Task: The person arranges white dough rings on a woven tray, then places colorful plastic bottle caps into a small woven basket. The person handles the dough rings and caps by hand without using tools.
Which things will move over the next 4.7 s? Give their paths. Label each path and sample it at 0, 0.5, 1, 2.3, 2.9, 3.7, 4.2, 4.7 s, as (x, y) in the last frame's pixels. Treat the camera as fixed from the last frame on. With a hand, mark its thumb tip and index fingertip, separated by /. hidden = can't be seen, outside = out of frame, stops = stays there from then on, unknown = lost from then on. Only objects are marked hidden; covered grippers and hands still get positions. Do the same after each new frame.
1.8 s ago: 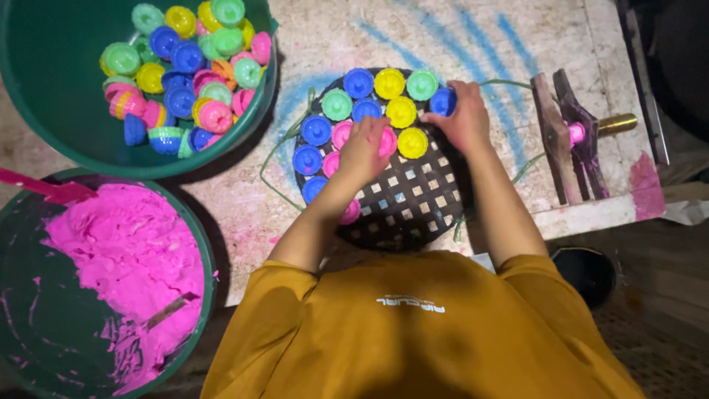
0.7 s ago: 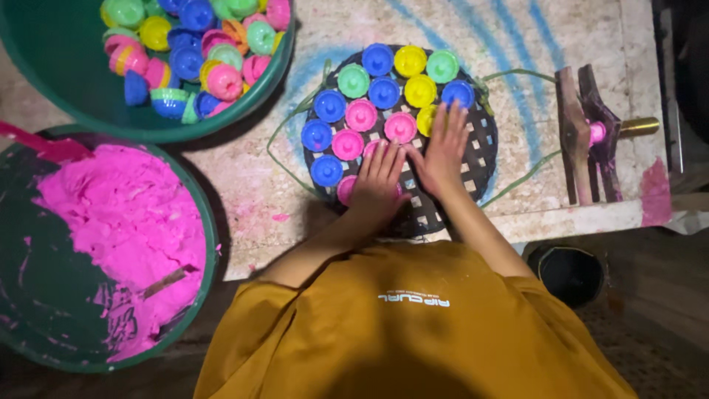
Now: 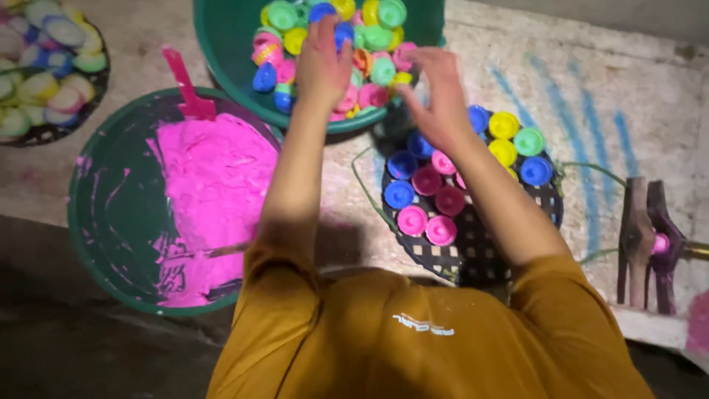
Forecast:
yellow plastic mold: hidden hidden hidden (519, 202) (535, 194) stops
blue plastic mold: hidden hidden hidden (511, 212) (535, 207) (565, 199) stops
pink plastic mold: hidden hidden hidden (503, 225) (549, 247) (560, 243) (550, 222) (550, 222)
yellow plastic mold: hidden hidden hidden hidden (532, 249) (532, 249) (532, 250) (554, 244)
blue plastic mold: hidden hidden hidden (449, 216) (498, 204) (486, 201) stops
pink plastic mold: hidden hidden hidden (478, 230) (501, 242) (501, 242) (506, 241) (470, 220)
blue plastic mold: hidden hidden hidden (468, 265) (496, 276) stops
left hand: (349, 54)/(340, 31) (300, 99)/(303, 60) (301, 105)/(302, 68) (472, 264)/(494, 240) (489, 234)/(521, 211) (559, 220)/(581, 193) (511, 257)/(517, 224) (487, 242)/(481, 199)
right hand: (402, 97)/(408, 65) (344, 126)/(324, 101) (336, 128)/(332, 111) (501, 231)/(518, 201) (551, 198)/(557, 190) (581, 246)/(584, 238) (535, 263)/(538, 252) (507, 254)/(523, 230)

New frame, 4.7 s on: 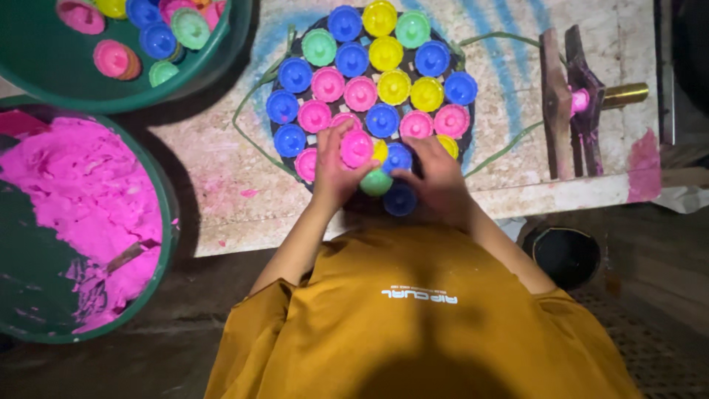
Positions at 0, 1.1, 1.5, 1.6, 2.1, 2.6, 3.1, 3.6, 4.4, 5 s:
pink plastic mold: (356, 149) (356, 210) (344, 198) (344, 198) (343, 202) (343, 205) (341, 199) (339, 190) (332, 192) (332, 192)
mint green plastic mold: hidden (432, 182) (444, 198) (449, 199) (401, 199) (406, 183) (401, 189) (396, 194) stops
blue plastic mold: (400, 199) (400, 199) (413, 191) (414, 193) (431, 183) stops
left hand: (379, 167)/(355, 123) (375, 230)/(374, 179) (408, 213)/(416, 192) (408, 216)/(418, 190) (358, 211)/(365, 190) (353, 207)/(351, 175) (335, 208)/(331, 185) (331, 212)/(327, 189) (347, 155)/(328, 112) (403, 196)/(405, 146)
right hand: (397, 174)/(405, 143) (426, 187)/(430, 180) (438, 205)/(443, 197) (443, 206)/(447, 199) (396, 208)/(398, 199) (363, 199)/(361, 190) (361, 167)/(358, 159) (349, 163)/(347, 145) (373, 158)/(386, 116) (417, 166)/(432, 130)

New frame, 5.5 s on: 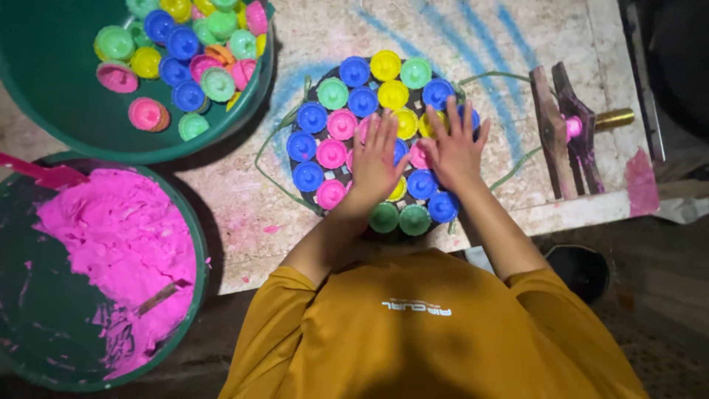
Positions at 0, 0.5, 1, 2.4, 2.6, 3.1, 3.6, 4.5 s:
wooden dough press with brass tube: (567, 129) (567, 129) (587, 122) (357, 174) (352, 172) (355, 167) (356, 165) (381, 123)
left hand: (411, 159)/(394, 119) (341, 159)/(305, 128) (380, 159)/(353, 120) (263, 180)/(279, 175) (258, 179)/(274, 176) (261, 174)/(279, 170) (255, 172)/(279, 168) (331, 189)/(319, 172)
right hand: (422, 144)/(431, 110) (518, 160)/(584, 115) (568, 182)/(610, 158) (383, 167)/(419, 184) (378, 168)/(405, 175) (382, 162)/(409, 171) (384, 160)/(406, 172) (420, 127)/(426, 145)

